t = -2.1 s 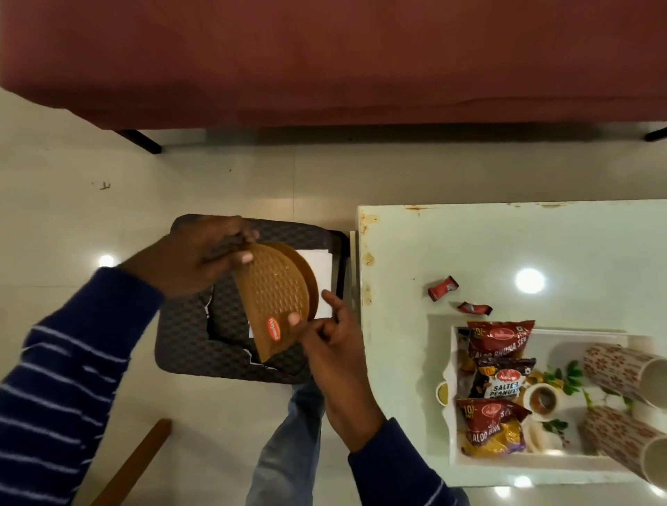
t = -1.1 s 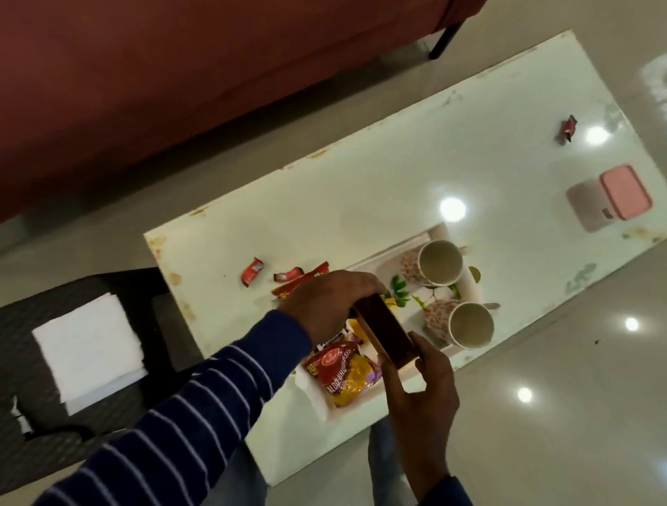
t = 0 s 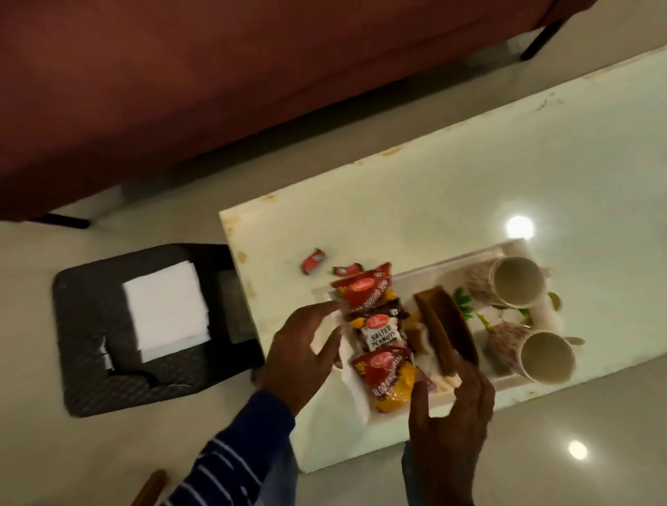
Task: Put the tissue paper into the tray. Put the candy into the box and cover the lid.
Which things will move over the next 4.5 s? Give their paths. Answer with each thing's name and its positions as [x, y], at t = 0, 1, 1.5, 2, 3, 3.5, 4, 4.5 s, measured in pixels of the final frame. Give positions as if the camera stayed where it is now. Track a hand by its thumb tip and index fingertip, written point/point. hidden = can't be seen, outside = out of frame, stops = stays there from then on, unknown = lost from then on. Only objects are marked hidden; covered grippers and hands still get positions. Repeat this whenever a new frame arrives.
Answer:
brown napkin holder: [446, 330] [446, 330] [446, 330] [446, 330] [448, 348] [534, 258] stops
stack of white tissues: [167, 310] [169, 310] [190, 328] [362, 365] [449, 324] [450, 309] [532, 230] [532, 230]
left hand: [341, 329]/[338, 303] [140, 310]/[120, 300] [164, 322]/[178, 305] [323, 335]/[333, 309] [431, 286]/[417, 284] [417, 321]/[409, 311] [328, 353]/[316, 352] [333, 349]/[332, 346]
right hand: [420, 379]/[454, 358] [175, 298]/[194, 286] [209, 322]/[209, 303] [390, 375]/[394, 376] [489, 367]/[482, 361] [475, 360]/[462, 347] [613, 312]/[602, 301] [553, 295]/[535, 293]

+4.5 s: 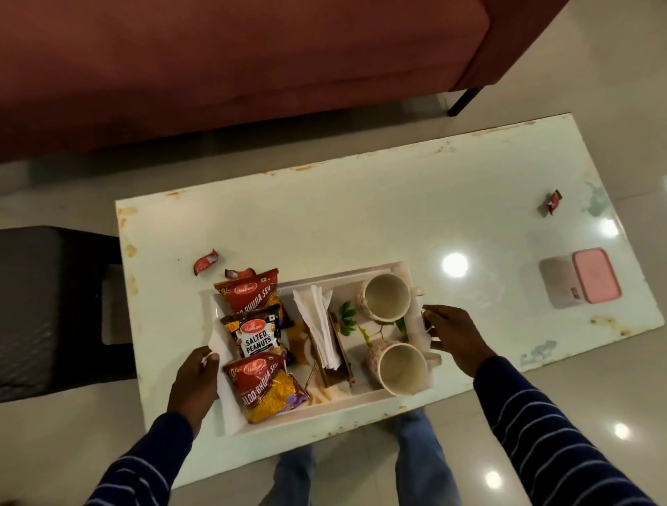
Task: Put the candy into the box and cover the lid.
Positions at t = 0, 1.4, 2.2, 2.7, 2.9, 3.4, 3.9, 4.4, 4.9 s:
white serving tray: [321, 345] [406, 280] stops
clear plastic box: [565, 281] [565, 281] [565, 281] [565, 281] [570, 270] [603, 273] [595, 277] [573, 282] [583, 267]
pink lid: [596, 275] [596, 275] [596, 275] [596, 275] [592, 262] [636, 265] outside [599, 281] [595, 282]
left hand: [213, 354]/[215, 351] [310, 293]/[301, 289] [466, 357]/[437, 345] [544, 372]/[542, 355] [581, 351]/[570, 313] outside/[635, 219] [657, 307]/[607, 235] [630, 313]/[577, 242] [644, 294]/[590, 227]
right hand: [429, 318]/[416, 315] [501, 251]/[489, 253] [603, 283]/[615, 265] [572, 285]/[602, 260] [574, 273]/[601, 251] [631, 285]/[635, 246] outside [623, 273]/[614, 281] [561, 206]/[558, 191]

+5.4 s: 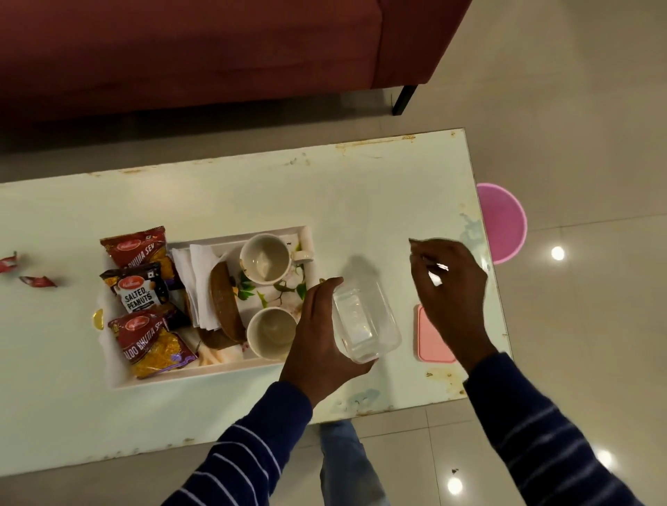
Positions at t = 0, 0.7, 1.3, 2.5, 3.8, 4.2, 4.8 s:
clear plastic box: [364, 319] [238, 409] outside outside [119, 402] [307, 355] [373, 330]
red wrapped candy: [429, 261] [249, 398] outside outside [145, 384] [322, 346] [376, 328]
red wrapped candy: [38, 282] [38, 282] [38, 282] [9, 356] [165, 382] [312, 345] [361, 324]
red wrapped candy: [7, 263] [7, 263] [7, 263] [2, 276] [90, 432] [290, 379] [359, 350]
left hand: [385, 362]/[347, 281] [258, 456]/[205, 364] outside outside [136, 464]/[85, 359] [329, 412]/[281, 315] [390, 380]/[362, 292]
right hand: [415, 265]/[411, 256] [257, 332]/[256, 303] outside [0, 276]/outside [361, 361]/[391, 332] [402, 335]/[438, 319] [444, 340]/[461, 291]

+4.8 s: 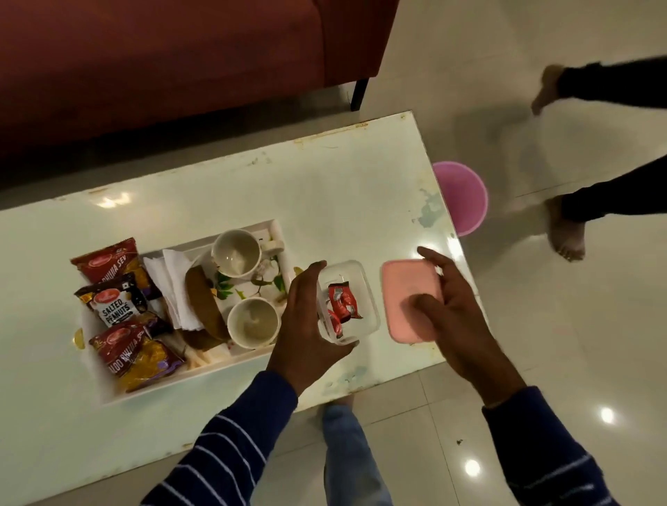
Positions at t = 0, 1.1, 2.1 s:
clear plastic box: [346, 303] [359, 304] [347, 268]
pink lid: [412, 300] [362, 301] [351, 265]
left hand: [366, 345]/[330, 267] [337, 271]/[350, 266] [345, 290]/[321, 252]
right hand: [411, 299]/[419, 252] [382, 253]/[363, 258] [370, 255]/[367, 244]

